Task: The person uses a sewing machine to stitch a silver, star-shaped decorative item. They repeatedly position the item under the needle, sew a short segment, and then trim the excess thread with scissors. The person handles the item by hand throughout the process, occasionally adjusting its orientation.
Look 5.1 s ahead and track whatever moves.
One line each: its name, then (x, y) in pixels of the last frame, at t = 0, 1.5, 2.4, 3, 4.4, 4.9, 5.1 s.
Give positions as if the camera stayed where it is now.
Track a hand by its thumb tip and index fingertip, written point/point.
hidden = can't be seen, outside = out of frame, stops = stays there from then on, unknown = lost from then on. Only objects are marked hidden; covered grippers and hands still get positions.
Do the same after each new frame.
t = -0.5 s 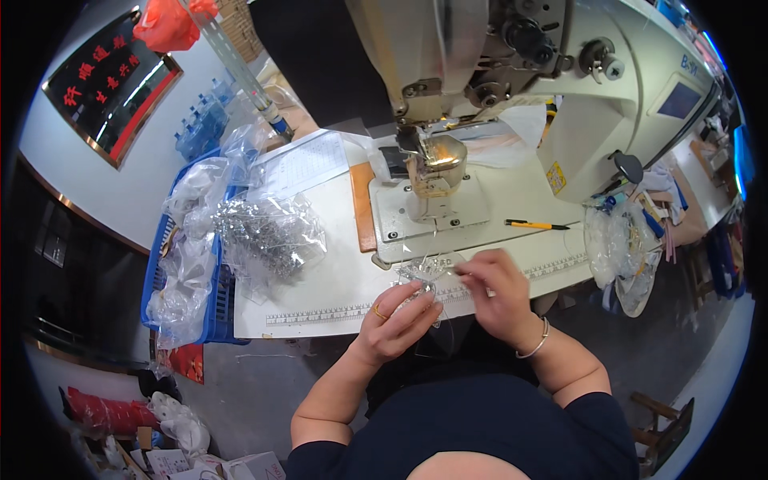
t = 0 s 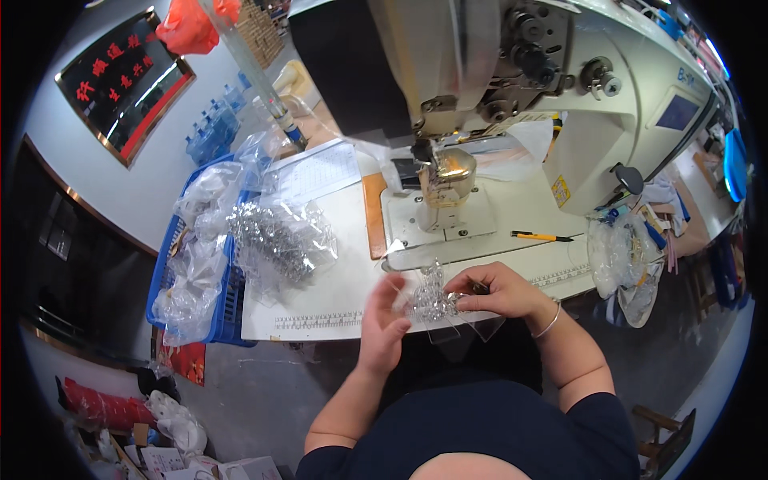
small clear bag of silver pieces: (432, 299) (415, 299) (377, 288) (360, 335) (349, 353) (346, 344) (340, 344)
small thread snips: (475, 289) (442, 304) (480, 258) (407, 343) (366, 336) (372, 333) (376, 350)
left hand: (409, 317)/(396, 276) (409, 321)/(423, 321) (371, 302)/(356, 288) (338, 342)/(350, 324) (359, 369)/(351, 343) (346, 358)/(344, 340) (338, 355)/(335, 341)
right hand: (458, 306)/(447, 289) (450, 314)/(445, 295) (483, 264)/(484, 254) (391, 334)/(380, 326) (353, 346)/(356, 342) (367, 345)/(359, 318) (389, 359)/(378, 330)

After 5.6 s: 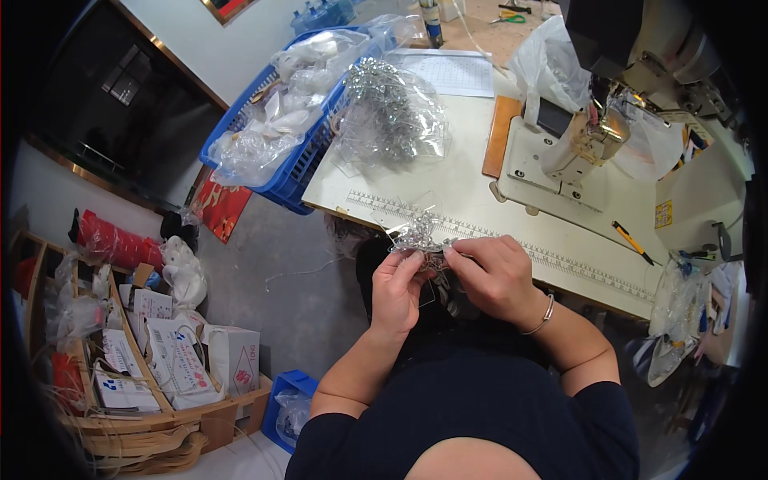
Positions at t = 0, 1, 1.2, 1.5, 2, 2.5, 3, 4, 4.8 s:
small clear bag of silver pieces: (422, 241) (426, 244) (425, 244) (427, 244) (412, 249) (399, 186) (369, 82) (391, 101) (391, 101)
small thread snips: (467, 259) (459, 252) (457, 252) (459, 257) (491, 238) (538, 208) stops
long white tape strip: (469, 34) (469, 34) (469, 34) (469, 34) (469, 34) (469, 34) (469, 34) (455, 13) (414, 94)
left hand: (415, 254)/(420, 240) (413, 251)/(423, 241) (412, 252)/(420, 241) (415, 255)/(423, 244) (390, 252)/(405, 240) (402, 209)/(388, 181) (340, 101)/(340, 96) (351, 81)/(337, 51) (376, 54)/(391, 88)
right hand: (463, 264)/(454, 254) (457, 265)/(468, 259) (455, 265)/(466, 258) (454, 265)/(464, 255) (485, 245)/(493, 232) (458, 215)/(438, 189) (389, 59)/(393, 56) (455, 26)/(458, 35) (578, 364)/(589, 359)

